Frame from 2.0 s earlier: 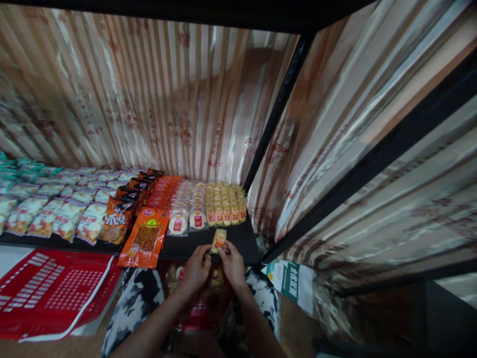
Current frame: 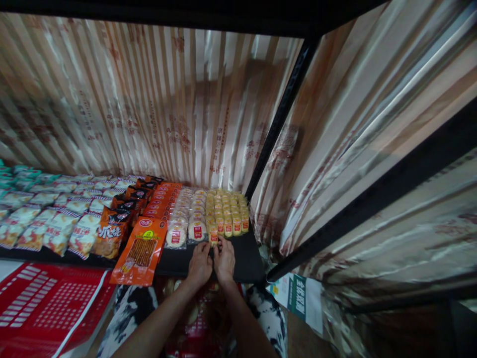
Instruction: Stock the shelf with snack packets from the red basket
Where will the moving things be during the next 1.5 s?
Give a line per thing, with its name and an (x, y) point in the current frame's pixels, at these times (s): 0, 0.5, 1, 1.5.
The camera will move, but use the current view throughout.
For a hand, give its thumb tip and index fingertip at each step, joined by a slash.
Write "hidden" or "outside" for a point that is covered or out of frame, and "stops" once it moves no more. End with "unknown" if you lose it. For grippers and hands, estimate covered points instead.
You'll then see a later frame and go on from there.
left hand: (207, 259)/(211, 244) (207, 261)/(213, 245) (206, 266)/(213, 247) (206, 295)/(214, 294)
right hand: (218, 246)/(217, 237) (219, 247)/(215, 243) (219, 247)/(216, 244) (217, 261)/(214, 259)

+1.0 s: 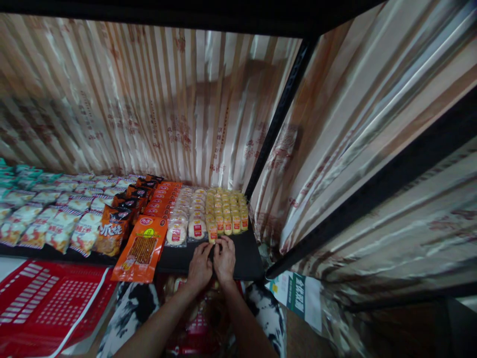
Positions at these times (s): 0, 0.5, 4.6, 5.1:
left hand: (206, 264)/(213, 246) (206, 292)/(214, 291) unknown
right hand: (219, 246)/(216, 243) (217, 259)/(213, 257) unknown

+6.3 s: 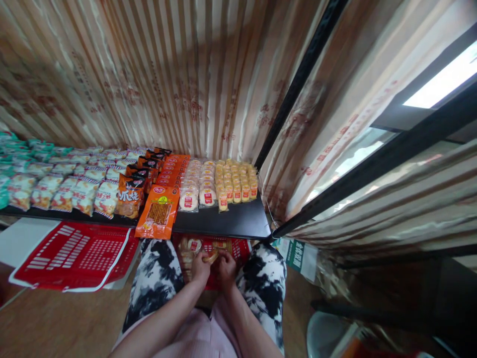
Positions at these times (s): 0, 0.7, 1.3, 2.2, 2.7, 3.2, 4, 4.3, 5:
small yellow snack packet with red label: (211, 258) (213, 257) (210, 257) (210, 256) (212, 252) (214, 251) (222, 250) (229, 249) (232, 228)
left hand: (207, 263)/(209, 258) (210, 261)/(211, 257) (206, 252)/(206, 256) unknown
right hand: (222, 257)/(218, 252) (221, 256)/(218, 250) (218, 255)/(216, 250) (222, 254)/(220, 252) (220, 254)/(217, 251) (222, 253)/(219, 252) (230, 243)/(230, 238) (231, 240)/(233, 234) (231, 235)/(234, 228)

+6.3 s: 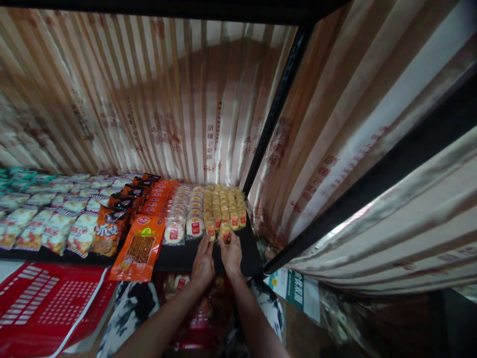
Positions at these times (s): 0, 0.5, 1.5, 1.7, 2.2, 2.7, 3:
left hand: (208, 259)/(214, 242) (206, 259)/(214, 240) (210, 257)/(214, 240) (211, 258)/(215, 241) (211, 258)/(214, 241) (210, 259)/(216, 248) (212, 278)/(216, 261)
right hand: (223, 236)/(228, 230) (220, 235)/(225, 226) (220, 237)/(222, 231) (220, 237)/(222, 231) (220, 237)/(222, 231) (225, 240)/(226, 233) (219, 261)/(217, 254)

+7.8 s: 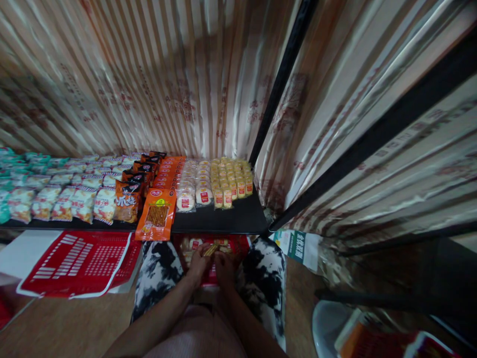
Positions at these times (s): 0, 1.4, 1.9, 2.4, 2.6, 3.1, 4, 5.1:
small yellow snack packet with red label: (211, 251) (215, 257) (214, 259) (214, 259) (215, 258) (222, 251) (231, 226) (241, 216)
left hand: (213, 258)/(211, 245) (214, 269)/(219, 252) (216, 267)/(219, 253) (211, 260)/(211, 252) (211, 261)/(212, 253) (216, 258)/(218, 247) (228, 235)/(229, 227) (235, 222)/(238, 217)

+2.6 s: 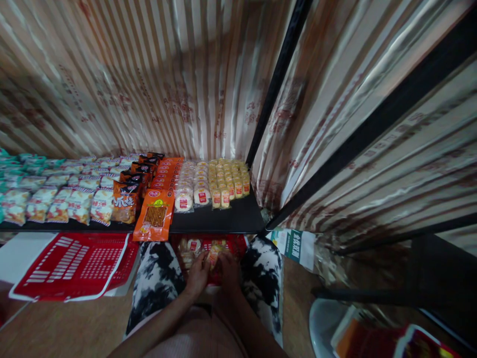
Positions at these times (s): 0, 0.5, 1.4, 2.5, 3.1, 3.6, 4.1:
small yellow snack packet with red label: (213, 258) (219, 250) (229, 225) (239, 215) (240, 210) (240, 203) (237, 199)
left hand: (209, 261)/(210, 253) (214, 257)/(216, 247) (226, 234)/(226, 226) (233, 221)/(236, 216) (235, 217)/(237, 209) (226, 218)/(231, 204) (226, 217)/(230, 203)
right hand: (221, 254)/(218, 257) (225, 246)/(223, 247) (232, 234)/(232, 228) (240, 222)/(241, 215) (239, 216)/(243, 209) (238, 209)/(242, 203) (236, 204)/(240, 198)

